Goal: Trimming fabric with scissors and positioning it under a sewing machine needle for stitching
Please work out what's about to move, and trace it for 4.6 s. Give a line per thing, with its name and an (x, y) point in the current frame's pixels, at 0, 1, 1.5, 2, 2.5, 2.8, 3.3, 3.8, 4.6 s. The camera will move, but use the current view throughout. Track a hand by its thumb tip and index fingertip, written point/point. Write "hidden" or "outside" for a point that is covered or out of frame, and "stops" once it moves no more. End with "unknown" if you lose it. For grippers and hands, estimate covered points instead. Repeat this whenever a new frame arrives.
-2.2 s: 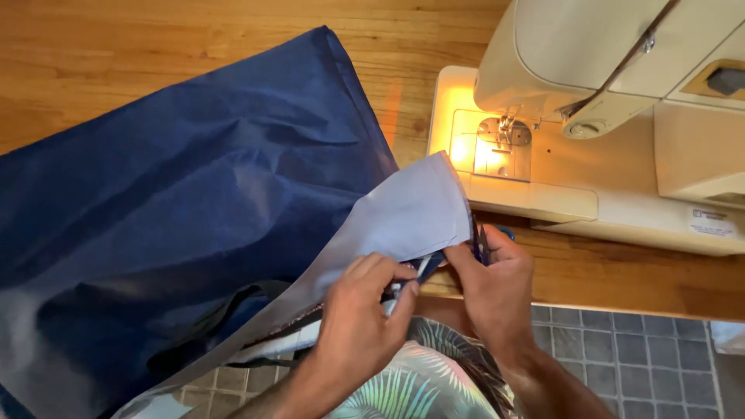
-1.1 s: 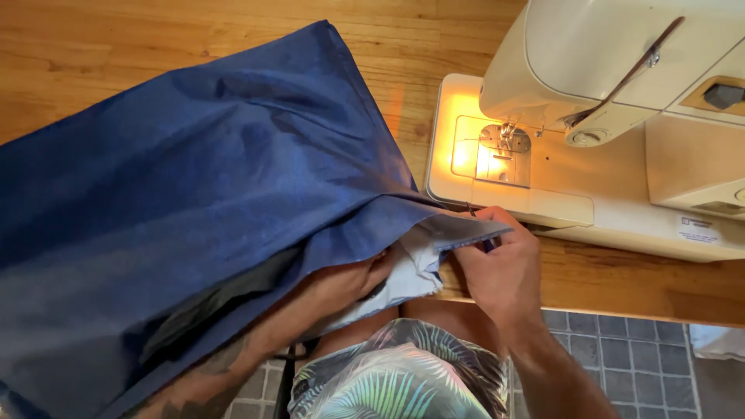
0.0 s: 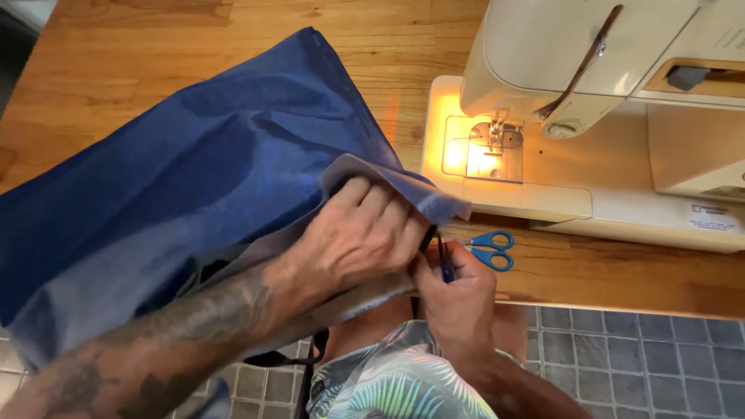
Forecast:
navy blue fabric bag: (215, 192) (218, 160) (223, 182) (221, 206) (224, 205) (224, 205) (190, 218) (173, 227) (158, 236)
dark blue thread snips: (446, 262) (441, 292) (459, 298) (448, 305) (461, 266) (446, 258) (439, 257) (398, 251) (397, 189)
left hand: (412, 223)/(412, 220) (427, 193)/(431, 200) (405, 224)/(397, 226) (411, 265)/(392, 259) (434, 284)/(411, 266) (429, 270)/(410, 245) (372, 269)/(374, 271) (333, 274)/(339, 277) (357, 266)/(331, 228)
right hand: (415, 256)/(422, 268) (402, 273)/(426, 262) (439, 274)/(432, 271) (423, 285)/(413, 261) (455, 257)/(426, 236) (452, 256)/(427, 246) (438, 251)/(406, 244) (410, 246)/(385, 255) (362, 231)/(358, 212)

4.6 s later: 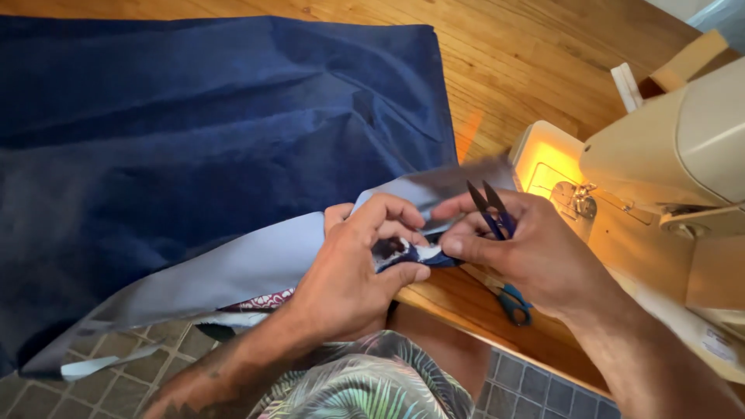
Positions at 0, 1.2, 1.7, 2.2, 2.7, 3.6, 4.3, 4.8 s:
navy blue fabric bag: (227, 157) (235, 155) (237, 152) (240, 150) (233, 153) (248, 147) (275, 163) (274, 167)
dark blue thread snips: (495, 216) (491, 236) (472, 310) (442, 294) (447, 302) (481, 333) (513, 283) (500, 298)
left hand: (427, 275)/(421, 228) (422, 258)/(428, 251) (418, 239)/(423, 243) (419, 247)/(426, 251) (421, 244)/(419, 271) (419, 239)/(413, 261) (496, 282)/(471, 263) (462, 240)/(449, 261)
right hand: (441, 242)/(437, 219) (481, 235)/(453, 237) (439, 261)/(450, 254) (430, 258)/(440, 252) (440, 263)/(442, 261) (458, 307)/(450, 319) (481, 261)/(479, 250) (463, 268)/(468, 251)

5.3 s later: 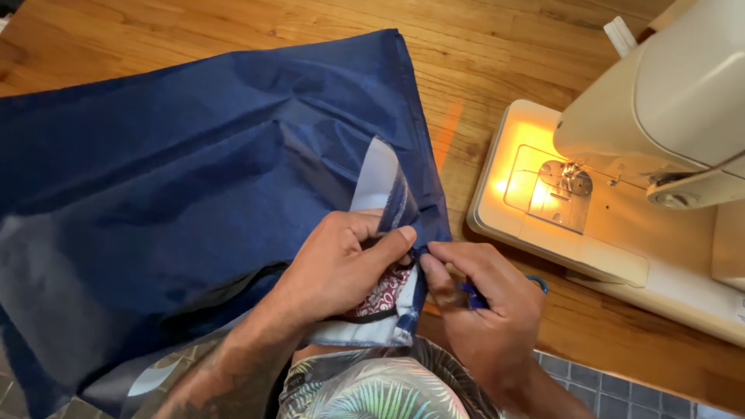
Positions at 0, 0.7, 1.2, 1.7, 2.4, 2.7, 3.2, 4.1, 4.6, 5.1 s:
navy blue fabric bag: (227, 196) (230, 186) (224, 190) (221, 194) (232, 200) (230, 201) (251, 170) (263, 131) (252, 125) (251, 121)
dark blue thread snips: (473, 294) (459, 272) (445, 264) (475, 262) (438, 310) (478, 309) (475, 323) (541, 307) (575, 319) (575, 319)
left hand: (412, 231)/(388, 267) (403, 227)/(400, 261) (404, 229)/(401, 263) (404, 223)/(401, 265) (426, 226)/(412, 268) (461, 239)/(425, 258) (450, 271)/(497, 236) (460, 261)/(462, 260) (473, 244)/(482, 239) (477, 243)/(481, 229)
right hand: (428, 261)/(430, 253) (453, 288)/(448, 267) (443, 279)/(448, 259) (455, 282)/(464, 269) (406, 293)/(419, 298) (433, 295)/(433, 303) (447, 306)/(443, 315) (528, 310)/(552, 305) (406, 314)/(464, 282) (440, 307)/(458, 292)

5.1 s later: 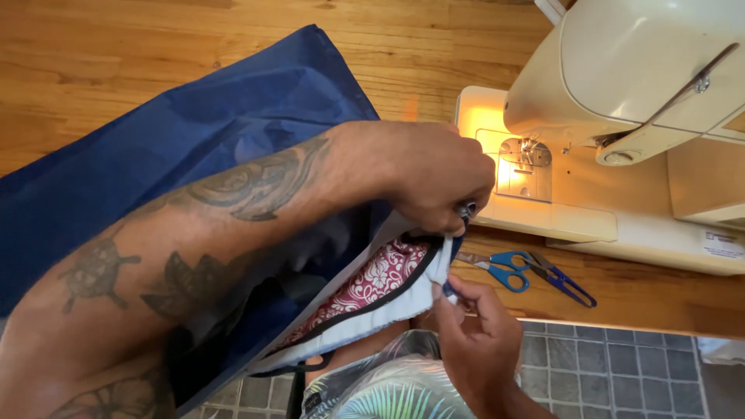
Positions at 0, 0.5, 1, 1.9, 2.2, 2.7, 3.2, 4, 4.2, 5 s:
navy blue fabric bag: (209, 157) (211, 157) (204, 160) (211, 157) (210, 162) (205, 166) (202, 163) (208, 163) (213, 161) (235, 157)
left hand: (453, 229)/(455, 215) (449, 240)/(459, 221) (439, 219)/(447, 220) (471, 235)/(451, 231) (473, 238)/(448, 223) (452, 234)/(457, 231) (440, 234)/(466, 236) (448, 215)/(455, 224) (447, 220)/(451, 228) (453, 219)/(452, 230)
right hand: (433, 297)/(447, 279) (441, 266)/(458, 261) (472, 270)/(471, 271) (473, 274)/(476, 282) (457, 286)/(462, 285) (455, 289)/(450, 267) (452, 257)/(454, 263) (445, 293)/(460, 284) (435, 296)/(442, 280) (425, 288)/(438, 285)

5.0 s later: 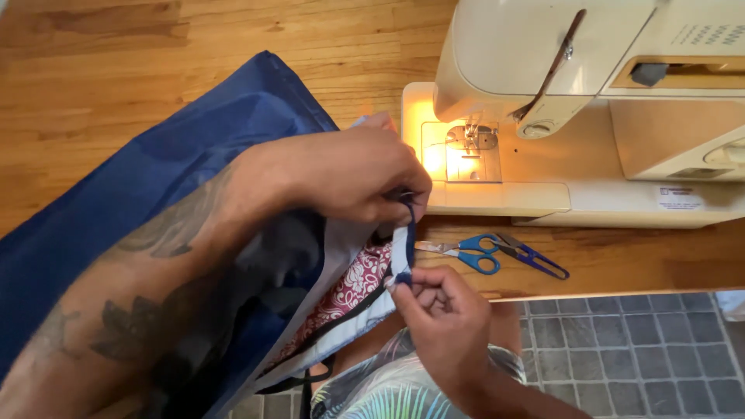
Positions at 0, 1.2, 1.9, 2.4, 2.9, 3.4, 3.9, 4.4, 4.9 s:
navy blue fabric bag: (180, 184) (198, 238) (171, 244) (179, 238) (182, 239) (181, 245) (182, 250) (187, 249) (186, 245)
dark blue thread snips: (531, 256) (531, 256) (524, 258) (409, 287) (398, 281) (412, 279) (424, 278) (423, 244) (406, 273)
left hand: (401, 212)/(402, 222) (398, 283)/(404, 257) (369, 279)/(357, 257) (376, 286)/(348, 266) (378, 289)/(351, 269) (383, 297)/(355, 280) (378, 298)/(349, 302) (371, 280)/(331, 284) (364, 277)/(323, 276)
right hand: (392, 283)/(405, 278) (394, 321)/(384, 303) (531, 276)/(528, 255) (407, 298)/(413, 268) (418, 287)/(402, 263) (408, 292)/(399, 265) (438, 274)/(401, 284) (389, 259)/(390, 266) (412, 279)/(411, 255)

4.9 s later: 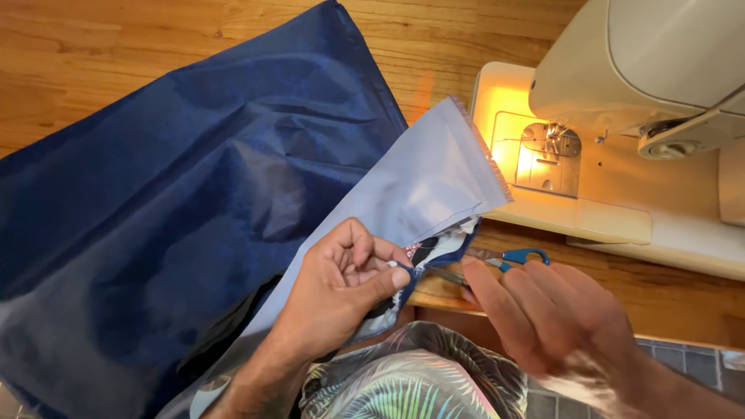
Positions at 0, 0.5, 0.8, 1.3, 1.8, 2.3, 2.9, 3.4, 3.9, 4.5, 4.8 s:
navy blue fabric bag: (215, 204) (209, 205) (209, 205) (210, 204) (207, 207) (208, 208) (213, 207) (217, 204) (236, 199) (238, 203) (242, 198)
dark blue thread snips: (456, 280) (453, 273) (451, 268) (461, 278) (471, 287) (479, 296) (468, 262) (485, 267) (515, 306) (521, 314) (506, 330)
left hand: (405, 274)/(359, 264) (405, 275)/(359, 265) (403, 275)/(357, 265) (404, 275)/(358, 265) (405, 276)/(358, 264) (410, 283)/(363, 273) (417, 305)/(399, 317) (429, 290)/(421, 294) (445, 323)/(445, 318) (450, 323)/(458, 315) (462, 320)/(463, 314)
right hand: (466, 290)/(470, 263) (458, 284)/(457, 260) (466, 272)/(463, 255) (459, 283)/(451, 259) (463, 277)/(449, 262) (455, 295)/(445, 257) (433, 269)/(439, 281) (441, 268)/(442, 287) (466, 322)/(468, 286) (499, 338)/(490, 292) (486, 357)/(495, 316)

